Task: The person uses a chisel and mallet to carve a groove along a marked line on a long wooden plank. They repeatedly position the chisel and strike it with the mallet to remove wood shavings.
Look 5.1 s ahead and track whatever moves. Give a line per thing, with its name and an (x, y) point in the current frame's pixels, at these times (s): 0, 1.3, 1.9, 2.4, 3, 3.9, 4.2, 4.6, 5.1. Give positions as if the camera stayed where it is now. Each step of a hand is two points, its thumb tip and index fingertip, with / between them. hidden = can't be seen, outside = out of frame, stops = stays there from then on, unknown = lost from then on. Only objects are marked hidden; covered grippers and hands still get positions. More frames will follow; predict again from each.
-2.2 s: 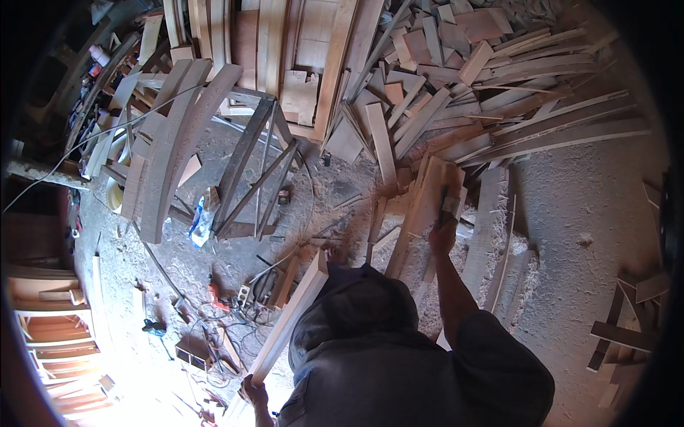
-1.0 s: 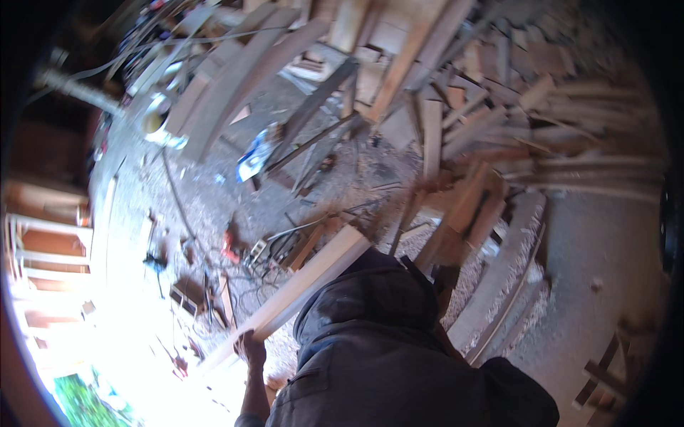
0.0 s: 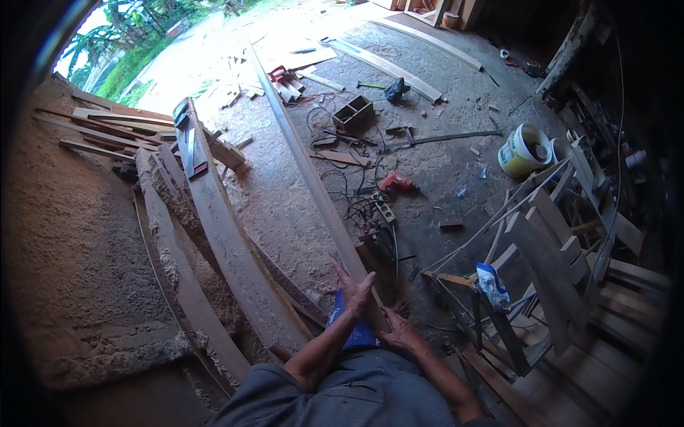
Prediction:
long wide wooden plank: (315, 192) (305, 233) (289, 245) (288, 245) (279, 247) (288, 208) (285, 188) (282, 159) (264, 145)
electric router with wooden fence: (378, 243) (378, 243) (380, 254) (393, 248) (425, 221) (422, 217) (422, 217) hidden hidden
left hand: (375, 275)/(336, 262) (332, 326)/(312, 306) (334, 351)/(312, 338) (332, 357)/(312, 345) (328, 360)/(302, 347) (328, 344)/(317, 340) (339, 333)/(330, 330) (348, 325)/(338, 322) (314, 233)/(298, 235)
right hand: (374, 332)/(383, 305) (388, 280)/(391, 274) (381, 240)/(385, 235) (397, 244)/(401, 245) (435, 212)/(438, 213) (413, 240)/(419, 231) (378, 245)/(379, 241) (285, 127)/(291, 129) (263, 106)/(275, 91)

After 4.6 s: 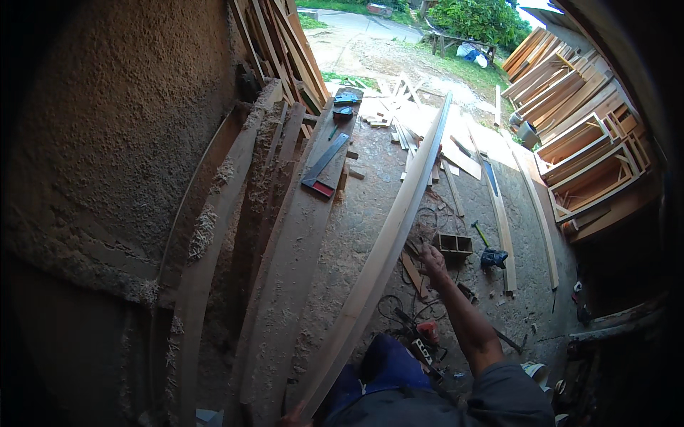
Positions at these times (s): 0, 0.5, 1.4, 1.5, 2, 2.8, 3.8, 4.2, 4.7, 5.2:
long wide wooden plank: (385, 251) (390, 230) (380, 207) (381, 206) (357, 215) (337, 229) (327, 313) (324, 288) (356, 212) (364, 196)
left hand: (310, 421)/(301, 410) (361, 354)/(347, 341) (371, 379)/(357, 368) (372, 377)/(357, 367) (344, 366)/(329, 354) (334, 355)/(323, 350) (336, 342)/(320, 340) (309, 369)/(289, 368) (338, 313)/(316, 283) (331, 278)/(309, 254)
right hand: (423, 244)/(421, 244) (417, 191)/(435, 186) (392, 213)/(402, 205) (389, 212)/(399, 204) (353, 195)/(368, 188) (347, 194)/(344, 169) (358, 241)/(330, 235) (349, 275)/(332, 263) (403, 299)/(402, 293) (425, 344)/(422, 343)

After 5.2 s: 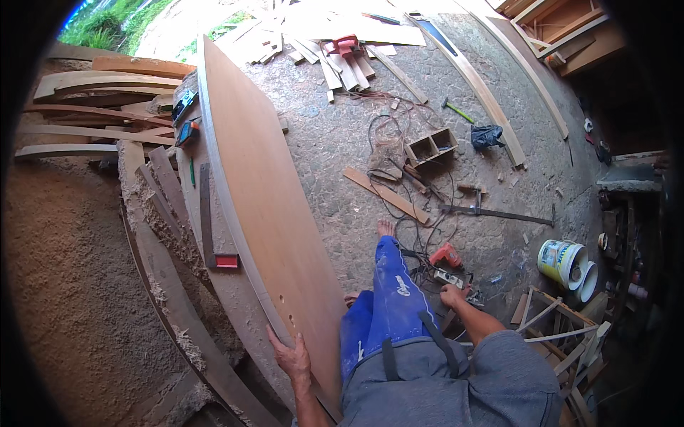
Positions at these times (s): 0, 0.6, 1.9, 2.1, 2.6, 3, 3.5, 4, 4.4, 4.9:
long wide wooden plank: (273, 224) (243, 214) (233, 227) (231, 302) stops
wooden-handled chisel: (411, 178) (411, 178) (311, 304) (291, 336) (280, 366) (234, 379) (222, 350) (229, 345) (235, 345) (235, 339)
green pencil: (192, 173) (192, 173) (192, 173) (192, 173) (192, 173) (202, 161) (209, 216) (399, 273) (374, 282) (373, 278)
left hand: (300, 336)/(267, 327) (270, 341)/(257, 347) (305, 313)/(275, 312) (296, 336)/(273, 328) (280, 355)/(268, 354) (241, 366)/(227, 364) (232, 349)/(217, 339) (248, 348)/(237, 348) (253, 346)/(245, 350) (252, 342)/(241, 344)
right hand: (442, 293)/(440, 289) (418, 192)/(417, 186) (308, 313)/(302, 294) (292, 346)/(287, 326) (222, 276)/(223, 265) (211, 175)/(204, 175) (222, 218)/(216, 211) (398, 272)/(396, 263) (374, 281)/(372, 270) (375, 279)/(373, 268)

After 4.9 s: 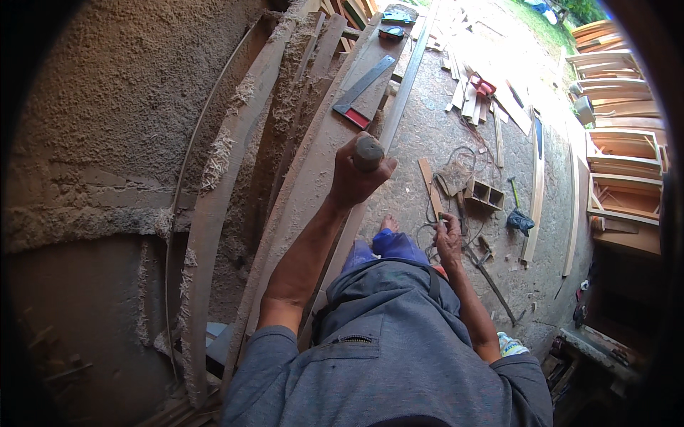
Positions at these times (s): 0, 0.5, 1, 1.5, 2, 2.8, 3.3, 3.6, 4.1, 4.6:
wooden-handled chisel: (368, 153) (369, 152) (355, 150) (355, 148) (370, 150) (369, 154) (368, 153) (365, 154) (311, 234) (321, 252)
green pencil: (442, 219) (438, 212) (427, 194) (406, 203) (404, 199) (394, 202) (393, 199) (391, 197) (389, 198) (402, 170)
left hand: (392, 163)/(378, 158) (393, 163)/(378, 158) (384, 162)/(369, 159) (378, 158)/(365, 156) (387, 159)/(377, 157) (387, 166)/(375, 159) (386, 165)/(376, 157) (384, 164)/(372, 157) (345, 225)/(336, 215) (360, 243)/(343, 231)
right hand: (439, 223)/(440, 216) (434, 218)/(435, 212) (420, 199)/(421, 191) (413, 185)/(409, 193) (388, 192)/(388, 191) (375, 197)/(373, 195) (373, 195)/(372, 192) (370, 195)/(370, 193) (369, 197)/(370, 194) (382, 168)/(384, 165)

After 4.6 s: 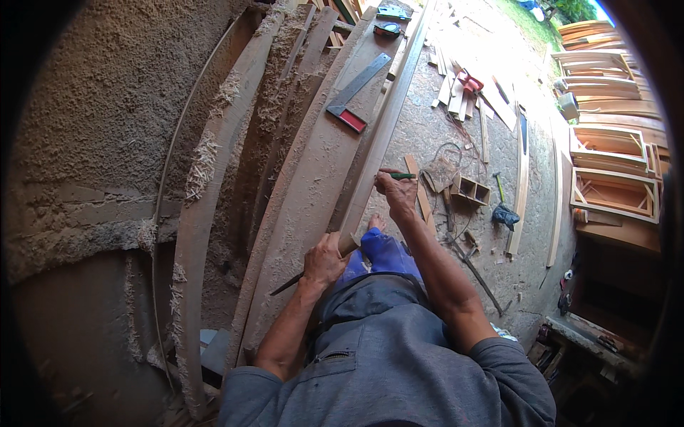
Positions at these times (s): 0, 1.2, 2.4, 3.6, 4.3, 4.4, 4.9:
long wide wooden plank: (366, 181) (350, 220) (351, 225) (371, 150) (371, 171) stops
wooden-handled chisel: (318, 263) (339, 266) (315, 323) (291, 328) (290, 277) (301, 279) (302, 286)
green pencil: (400, 176) (404, 197) (355, 198) (353, 172) (325, 196) (304, 192) (306, 186)
left hand: (358, 252)/(339, 240) (370, 254)/(356, 246) (322, 319)/(317, 311) (319, 315)/(310, 310) (322, 283)/(313, 260) (332, 283)/(321, 263) (326, 284)/(318, 265)
right hand: (379, 174)/(379, 170) (382, 194)/(377, 186) (367, 210)/(362, 206) (362, 185)/(356, 181) (320, 208)/(328, 196) (305, 206)/(310, 188) (287, 206)/(299, 169)

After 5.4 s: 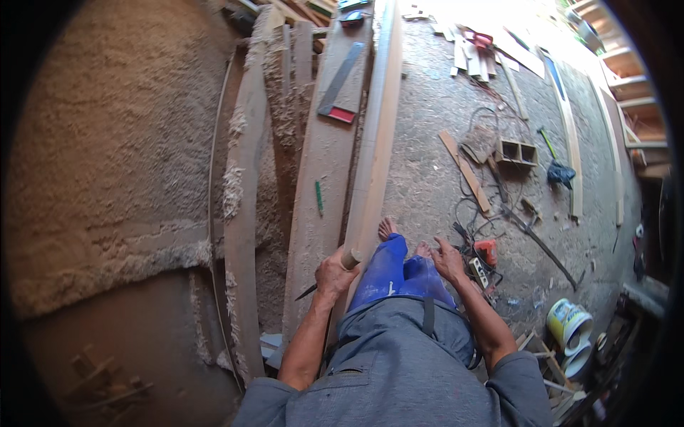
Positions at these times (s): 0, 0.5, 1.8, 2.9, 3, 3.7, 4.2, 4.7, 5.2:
long wide wooden plank: (369, 181) (358, 270) (369, 128) (356, 208) stops
wooden-handled chisel: (333, 273) (354, 260) hidden (321, 179) (322, 172) (337, 152) (340, 144) (364, 148) (389, 184)
dark hammer used as mallet: (296, 367) (296, 367) (247, 336) (452, 264) (455, 259) (465, 270) (453, 259) (452, 254) (471, 259)
left hand: (357, 265)/(350, 252) (378, 253)/(366, 246) (370, 279)/(360, 263) (356, 180)/(346, 165) (359, 179)/(348, 164) (367, 150)/(352, 146) (369, 143)/(356, 141) (382, 150)/(368, 145) (422, 178)/(400, 166)
right hand: (430, 250)/(433, 237) (442, 239)/(441, 228) (286, 315)/(272, 312) (437, 285)/(451, 261) (437, 284)/(451, 260) (440, 291)/(459, 266) (432, 283)/(448, 257) (433, 277)/(449, 253) (456, 262)/(467, 246)

